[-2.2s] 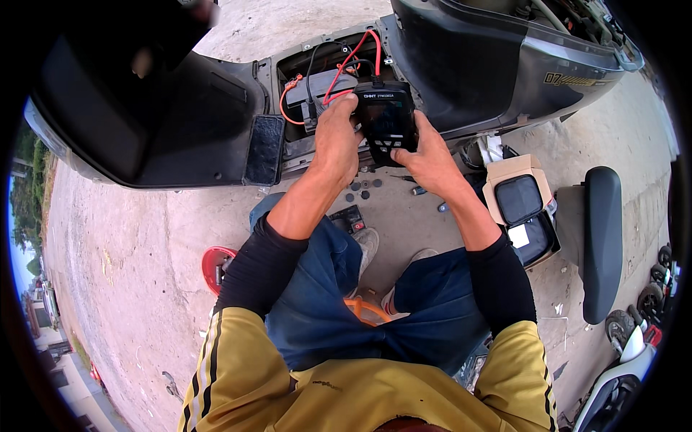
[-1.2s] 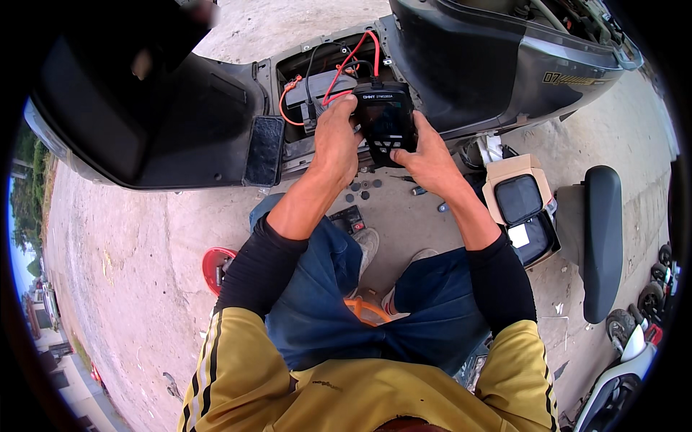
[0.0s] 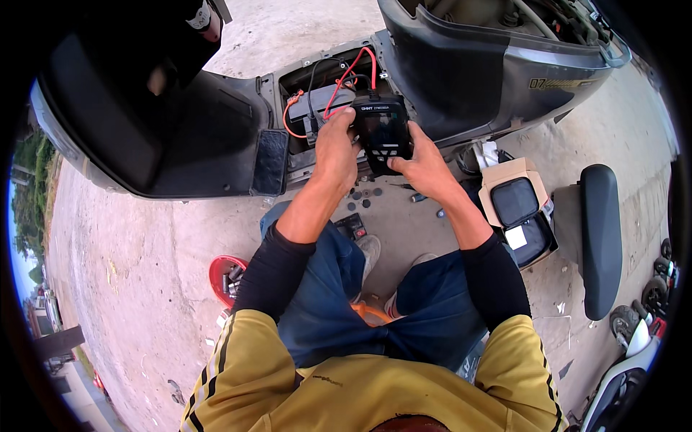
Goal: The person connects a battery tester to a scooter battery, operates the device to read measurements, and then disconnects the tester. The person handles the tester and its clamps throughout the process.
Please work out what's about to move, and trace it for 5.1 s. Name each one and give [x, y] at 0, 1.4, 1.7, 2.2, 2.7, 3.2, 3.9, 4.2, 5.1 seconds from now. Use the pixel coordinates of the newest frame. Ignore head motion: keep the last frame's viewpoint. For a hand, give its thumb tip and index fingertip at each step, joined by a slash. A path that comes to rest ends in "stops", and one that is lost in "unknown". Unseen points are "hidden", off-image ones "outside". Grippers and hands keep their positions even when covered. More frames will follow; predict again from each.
black handheld battery tester: [384, 134] [393, 121] [401, 115] [405, 119] [419, 125] [412, 126] [413, 130] [421, 132] [564, 231]
red alligator clamp: hidden [366, 116] [366, 116] [366, 116] [366, 116] [366, 116] [367, 102] [363, 88] hidden
black alligator clamp: [314, 124] [314, 124] [314, 124] [315, 118] [345, 104] [353, 111] [361, 101] [347, 87] [462, 251]
left hand: [348, 112]/[361, 108] [276, 100]/[276, 96] [323, 140]/[307, 105] [323, 127]/[312, 117] [370, 128]/[348, 110] [372, 132]/[366, 109] [380, 119]/[371, 101] [381, 100]/[368, 82] [446, 257]/[456, 237]
right hand: [391, 160]/[402, 125] [401, 131]/[391, 113] [409, 129]/[398, 108] [416, 135]/[401, 115] [433, 137]/[419, 117] [425, 137]/[412, 120] [424, 143]/[414, 122] [433, 147]/[423, 121] [548, 285]/[563, 199]

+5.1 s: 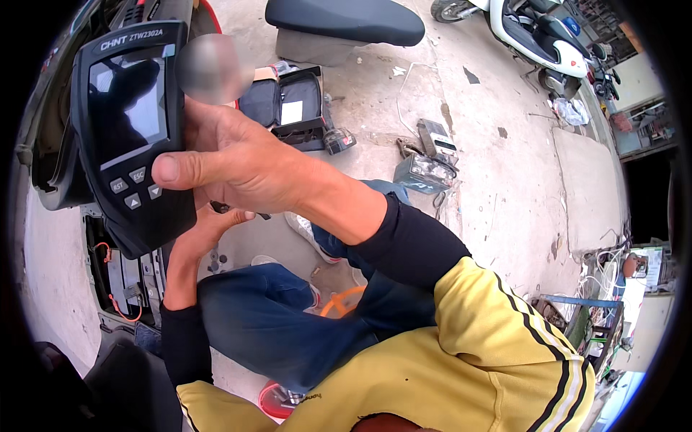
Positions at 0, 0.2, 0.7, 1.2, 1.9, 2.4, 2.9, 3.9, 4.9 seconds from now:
black handheld battery tester: [134, 132] [167, 162] [466, 215] [552, 164] [535, 131] [519, 125] [535, 130] [547, 136] [540, 132]
red alligator clamp: hidden hidden [432, 271] [510, 256] [536, 200] [508, 176] [507, 193] [512, 196] [529, 195]
black alligator clamp: [222, 207] [245, 205] [314, 197] [386, 191] [414, 170] [428, 172] [430, 183] [432, 176] [399, 167]
left hand: [247, 213]/[237, 195] [252, 192]/[240, 173] [340, 166]/[329, 138] [417, 195]/[412, 156] [436, 169]/[426, 150] [436, 181]/[435, 167] [439, 194]/[425, 192] [427, 183]/[421, 177] [397, 169]/[389, 166]
right hand: [155, 170]/[136, 114] [212, 239]/[165, 133] [499, 294]/[429, 146] [586, 186]/[555, 127] [556, 138]/[539, 111] [537, 124]/[522, 112] [549, 133]/[535, 119] [560, 138]/[548, 125] [554, 134]/[541, 121]

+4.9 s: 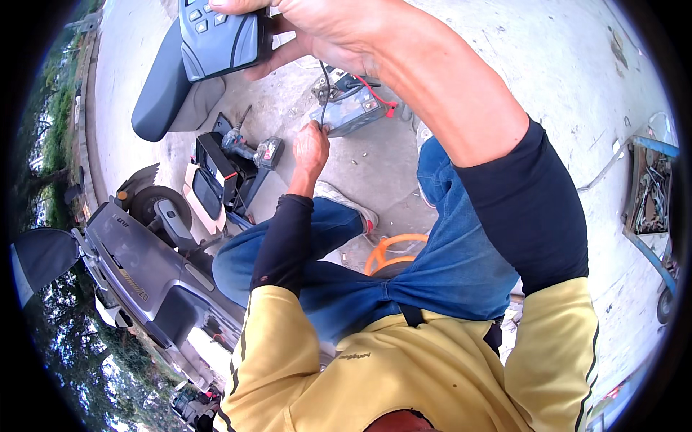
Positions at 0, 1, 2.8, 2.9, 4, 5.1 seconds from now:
black handheld battery tester: [222, 32] [236, 10] [208, 36] [209, 36] [205, 30] [208, 20]
red alligator clamp: [388, 107] hidden [353, 140] [355, 142] [346, 117] [357, 98]
black alligator clamp: [322, 129] hidden [334, 153] [336, 156] [334, 127] [348, 106]
left hand: [326, 128]/[318, 132] [406, 117]/[404, 104] [343, 131]/[346, 131] [343, 131]/[346, 131] [356, 128]/[344, 115] [364, 110]/[348, 92]
right hand: outside/[216, 3] outside outside/[198, 3] stops

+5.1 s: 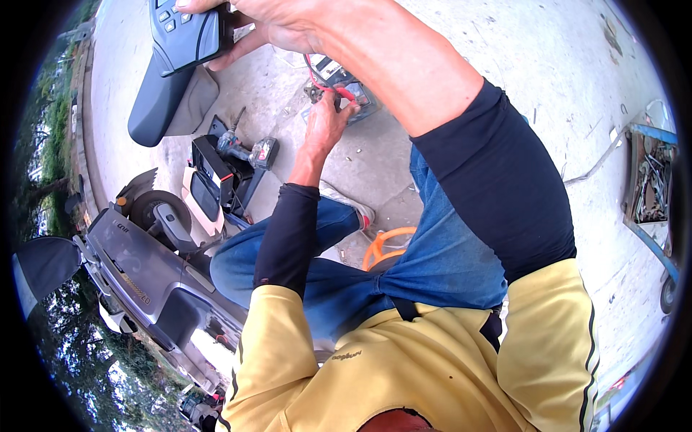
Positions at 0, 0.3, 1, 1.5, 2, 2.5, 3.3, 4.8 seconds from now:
black handheld battery tester: [189, 30] [195, 31] [182, 62] [182, 69] [172, 81] [173, 86] [199, 97] [231, 137]
black alligator clamp: [337, 104] [328, 132] [313, 148] [293, 126] [299, 122] [301, 124] [255, 154] hidden
left hand: [354, 107]/[337, 90] [342, 120]/[330, 119] [332, 162]/[320, 146] [309, 135]/[302, 123] [313, 130]/[305, 116] [318, 138]/[307, 118] [150, 155]/[178, 121] [164, 140]/[189, 111]
right hand: outside/[181, 13] outside/[184, 10] [170, 38]/[170, 40] [173, 55]/[177, 45] [171, 69]/[174, 57] [168, 75]/[170, 65] [204, 118]/[210, 77] [257, 151]/[245, 113]

